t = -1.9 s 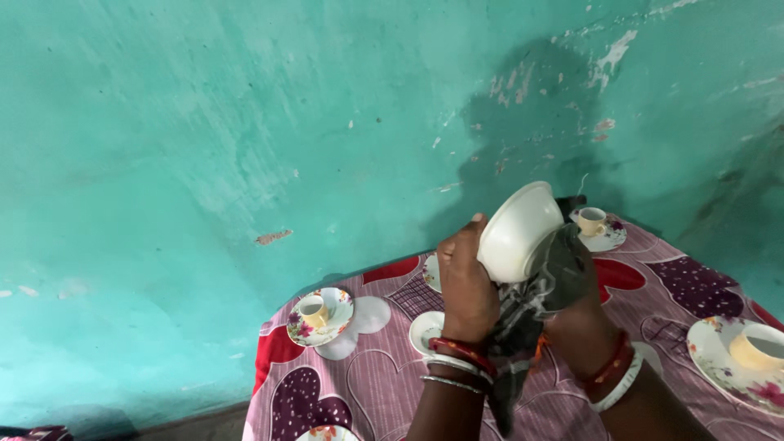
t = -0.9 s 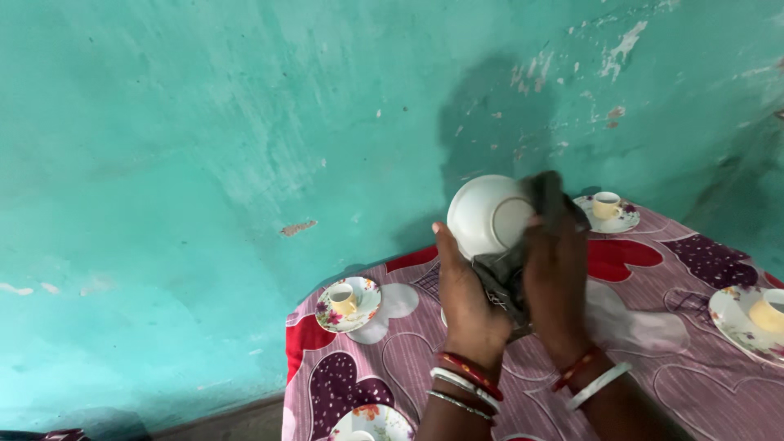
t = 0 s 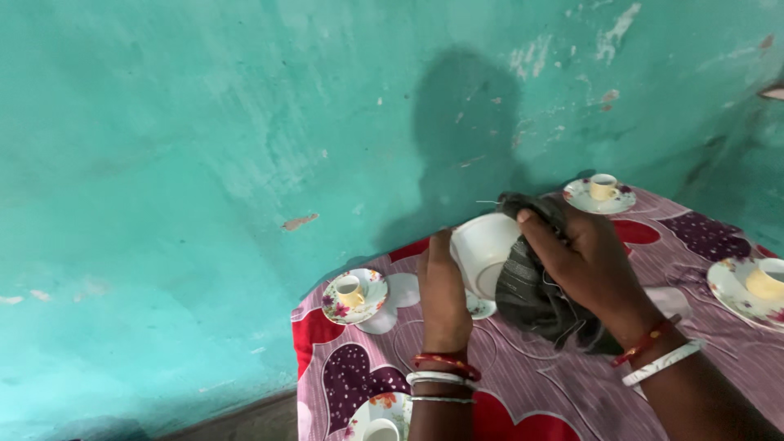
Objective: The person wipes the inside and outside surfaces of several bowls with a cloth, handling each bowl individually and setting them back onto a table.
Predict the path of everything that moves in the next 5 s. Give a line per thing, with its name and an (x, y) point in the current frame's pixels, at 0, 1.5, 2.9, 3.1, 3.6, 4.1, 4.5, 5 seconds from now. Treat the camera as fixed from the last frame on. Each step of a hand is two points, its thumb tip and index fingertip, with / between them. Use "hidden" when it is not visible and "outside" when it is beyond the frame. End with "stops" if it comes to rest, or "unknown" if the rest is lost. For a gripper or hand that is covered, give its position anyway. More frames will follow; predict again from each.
white bowl with floral interior: (488, 254) (767, 130) (738, 165) (757, 166) (633, 211) (488, 260) (479, 290) (445, 290)
dark grey cloth: (537, 284) (754, 198) (750, 167) (755, 182) (644, 232) (529, 296) (555, 261) (471, 258)
left hand: (454, 243)/(460, 226) outside/(771, 92) (724, 123)/(752, 123) (775, 141)/(769, 120) (632, 175)/(636, 161) (462, 241)/(487, 216) (424, 264)/(458, 259) (408, 273)/(431, 272)
right hand: (527, 221)/(518, 224) (740, 175)/(723, 139) (739, 195)/(743, 158) (718, 196)/(706, 182) (635, 233)/(619, 218) (514, 330)/(506, 305) (534, 257)/(531, 246) (468, 261)/(460, 243)

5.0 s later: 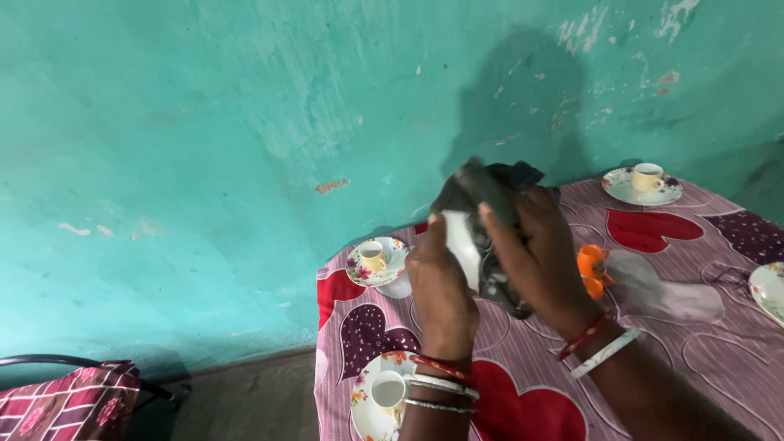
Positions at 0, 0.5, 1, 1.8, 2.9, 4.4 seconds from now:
white bowl with floral interior: (463, 249) (507, 231) (560, 209) (545, 228) (587, 225) (564, 205)
dark grey cloth: (490, 214) (522, 186) (599, 226) (577, 208) outside (580, 202)
left hand: (430, 228)/(452, 231) (453, 183)/(510, 180) (513, 182)/(529, 230) (499, 168)/(525, 218) (532, 193)/(581, 196) (552, 152)/(583, 167)
right hand: (486, 215)/(481, 201) (507, 205)/(496, 173) (577, 186)/(565, 168) (563, 198)/(575, 188) outside (573, 231)/(570, 210)

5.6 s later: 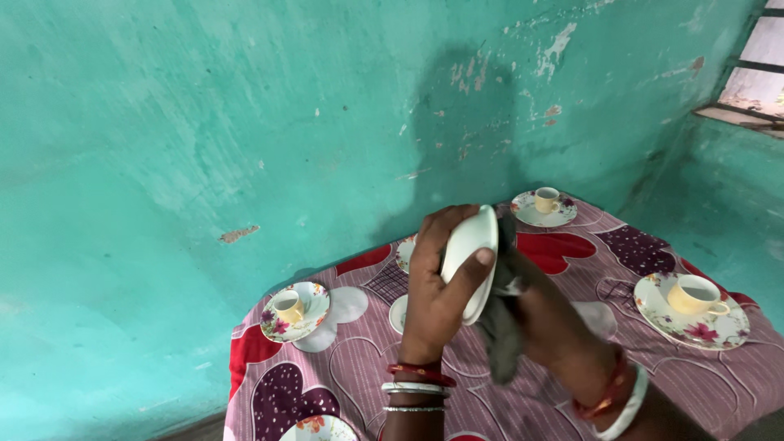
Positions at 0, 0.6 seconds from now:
dark grey cloth: (502, 300) (528, 295)
left hand: (487, 250)/(475, 209) (423, 225)/(429, 211)
right hand: (478, 299)/(471, 254) (523, 287)/(510, 277)

